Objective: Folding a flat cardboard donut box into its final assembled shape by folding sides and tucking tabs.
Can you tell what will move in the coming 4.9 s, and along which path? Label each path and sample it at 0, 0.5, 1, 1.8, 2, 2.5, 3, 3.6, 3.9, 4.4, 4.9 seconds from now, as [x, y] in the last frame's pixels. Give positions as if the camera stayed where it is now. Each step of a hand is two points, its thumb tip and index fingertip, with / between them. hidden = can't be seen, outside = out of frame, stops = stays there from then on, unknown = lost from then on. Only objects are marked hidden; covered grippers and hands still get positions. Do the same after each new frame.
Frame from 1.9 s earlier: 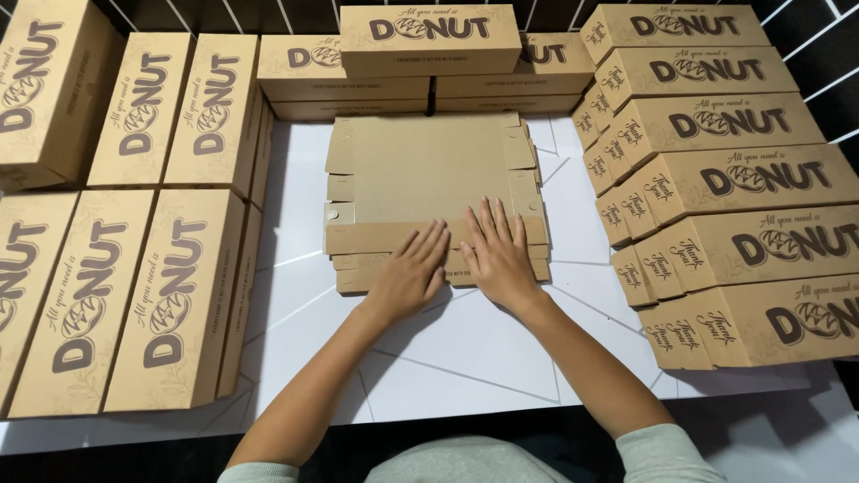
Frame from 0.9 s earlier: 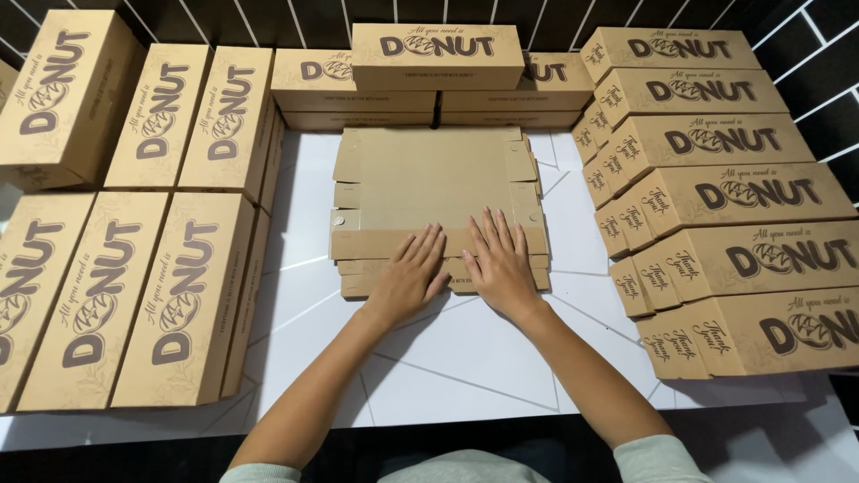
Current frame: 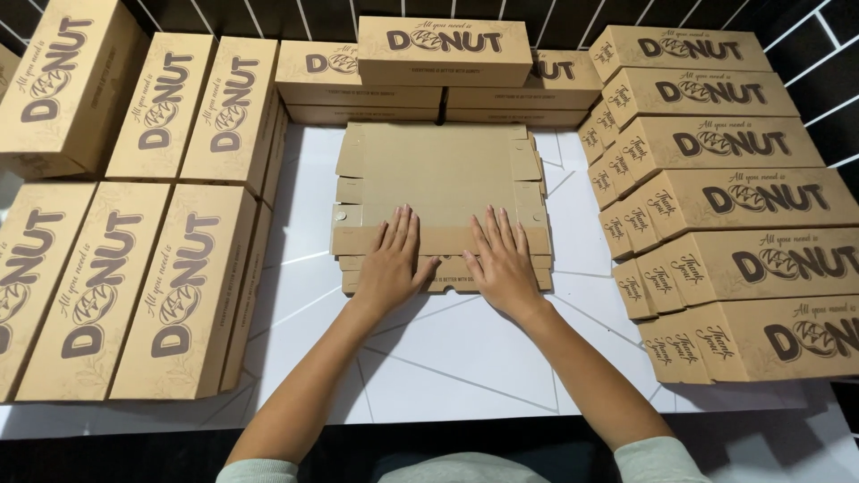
flat cardboard donut box blank: [440, 192] [441, 192] [442, 193] [443, 196] [447, 187] [450, 183] [446, 220] stops
left hand: [437, 260]/[417, 218] [432, 252]/[405, 212] [415, 249]/[400, 216] [346, 198]/[339, 195] [349, 196]/[348, 183] [335, 139]/[356, 123] [438, 228]/[439, 197] [428, 204]/[407, 173] [434, 208]/[423, 179] [437, 211]/[422, 177] [447, 217]/[442, 174]
right hand: [464, 253]/[471, 218] [463, 255]/[472, 219] [479, 244]/[488, 213] [526, 200]/[533, 197] [542, 194]/[544, 181] [567, 154]/[551, 125] [455, 216]/[447, 191] [465, 200]/[478, 170] [448, 206]/[451, 180] [454, 201]/[479, 160] [450, 205]/[449, 165]

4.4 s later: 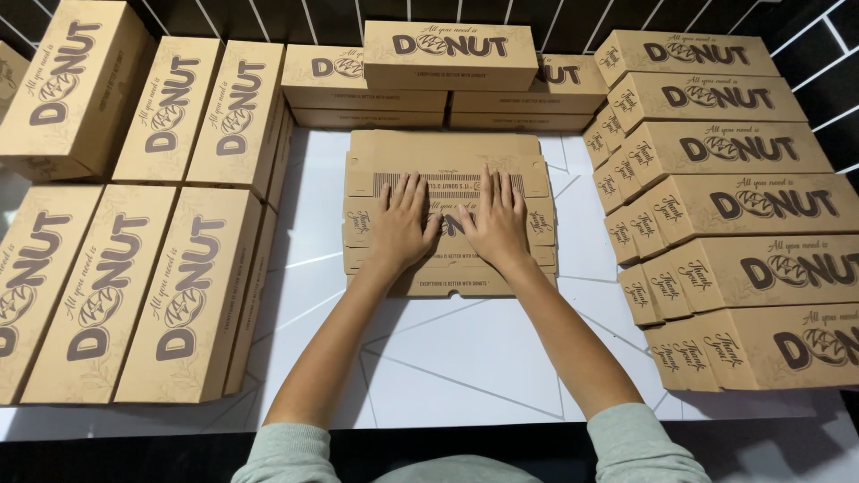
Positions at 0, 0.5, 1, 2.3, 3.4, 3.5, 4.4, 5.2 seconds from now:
left hand: [441, 216]/[426, 182] [452, 222]/[446, 179] [441, 213]/[429, 182] [441, 214]/[444, 188] [433, 209]/[421, 180] [433, 210]/[423, 181] [438, 212]/[434, 183] [443, 308]/[438, 231]
right hand: [459, 207]/[484, 165] [454, 211]/[454, 171] [450, 213]/[457, 180] [450, 210]/[457, 182] [457, 208]/[454, 182] [458, 206]/[462, 179] [456, 207]/[470, 178] [447, 278]/[450, 230]

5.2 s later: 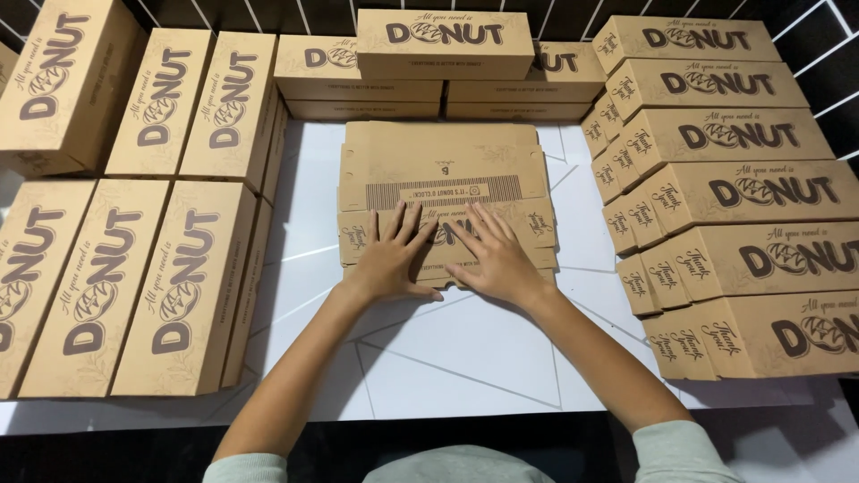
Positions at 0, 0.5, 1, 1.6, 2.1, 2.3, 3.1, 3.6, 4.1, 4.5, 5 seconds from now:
flat cardboard donut box blank: [447, 223] [448, 221] [452, 204] stops
left hand: [440, 300]/[435, 223] [417, 275]/[435, 239] [420, 206]/[432, 172] [424, 193]/[399, 162] [428, 197]/[400, 164] [428, 198]/[416, 166] [425, 199]/[419, 166] [426, 200]/[420, 168] [425, 201]/[425, 168] [430, 206]/[439, 173] [430, 196]/[403, 164]
right hand: [444, 270]/[447, 222] [483, 274]/[454, 243] [484, 201]/[459, 174] [460, 191]/[476, 162] [457, 193]/[480, 164] [452, 196]/[458, 169] [456, 195]/[478, 165] [462, 193]/[478, 166] [463, 194]/[481, 165] [454, 197]/[458, 171] [461, 192]/[479, 165]

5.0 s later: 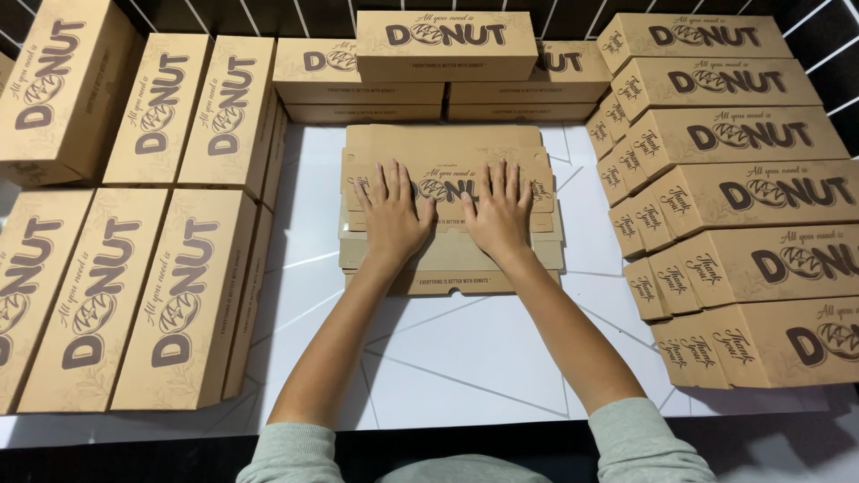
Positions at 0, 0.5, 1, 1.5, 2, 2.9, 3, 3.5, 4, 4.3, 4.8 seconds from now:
flat cardboard donut box blank: [451, 213] [451, 214] [451, 214] [451, 215] [450, 214] [451, 214] [450, 215] [453, 224] [445, 230] [443, 224] [445, 220]
left hand: [432, 200]/[405, 168] [435, 203]/[424, 172] [434, 205]/[425, 171] [439, 206]/[427, 172] [454, 232]/[438, 179] [402, 232]/[378, 165] [398, 224]/[379, 168] [383, 172]/[375, 170] [443, 194]/[425, 158] [444, 194]/[434, 163] [441, 179]/[438, 151]
right hand: [464, 196]/[482, 168] [460, 200]/[472, 209] [464, 209]/[476, 213] [469, 204]/[474, 209] [451, 214]/[472, 228] [503, 234]/[520, 167] [503, 232]/[515, 169] [519, 175]/[517, 167] [498, 161]/[500, 142] [450, 183]/[447, 160] [445, 172]/[439, 148]

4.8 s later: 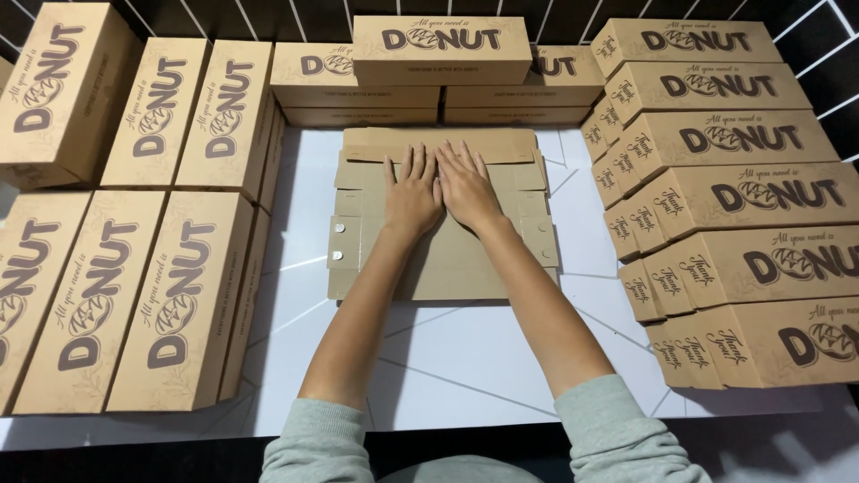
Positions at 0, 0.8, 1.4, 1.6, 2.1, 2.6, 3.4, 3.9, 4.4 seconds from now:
left hand: [438, 181]/[435, 154] [440, 178]/[419, 150] [435, 178]/[423, 152] [433, 176]/[405, 151] [446, 180]/[431, 155] [445, 179]/[431, 154] [434, 173]/[412, 149] [438, 176]/[422, 152] [436, 183]/[427, 175]
right hand: [442, 175]/[436, 151] [447, 175]/[459, 148] [444, 177]/[449, 153] [447, 176]/[472, 148] [447, 180]/[450, 152] [448, 181]/[444, 155] [446, 180]/[446, 153] [447, 178]/[448, 153] [455, 189]/[465, 158]

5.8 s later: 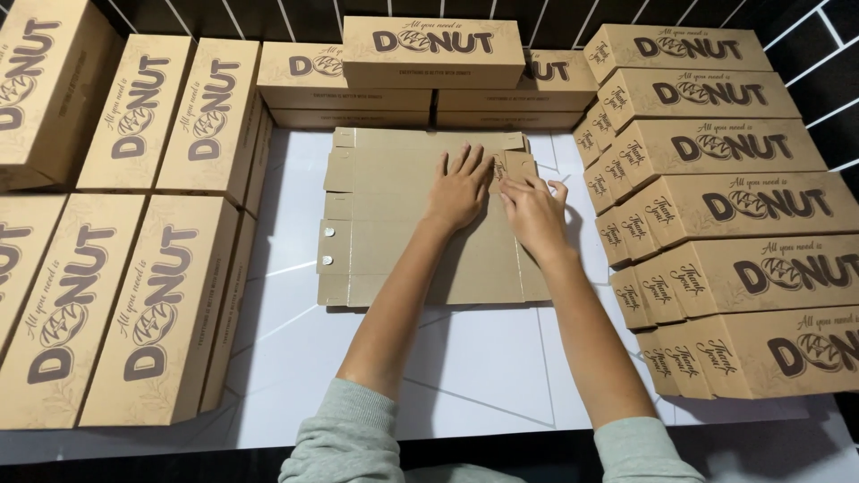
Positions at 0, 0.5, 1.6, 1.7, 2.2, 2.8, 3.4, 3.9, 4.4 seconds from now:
left hand: [486, 183]/[492, 157] [489, 181]/[488, 154] [490, 183]/[490, 162] [489, 186]/[485, 172] [353, 192]/[323, 180] [380, 202]/[372, 180] [376, 185]/[368, 169] [395, 217]/[371, 189] [480, 254]/[480, 215]
right hand: [505, 195]/[499, 188] [511, 185]/[501, 168] [518, 215]/[502, 186] [514, 211]/[502, 186] [437, 204]/[449, 177] [380, 188]/[374, 159] [383, 189]/[369, 166] [390, 185]/[387, 183] [549, 213]/[544, 211]

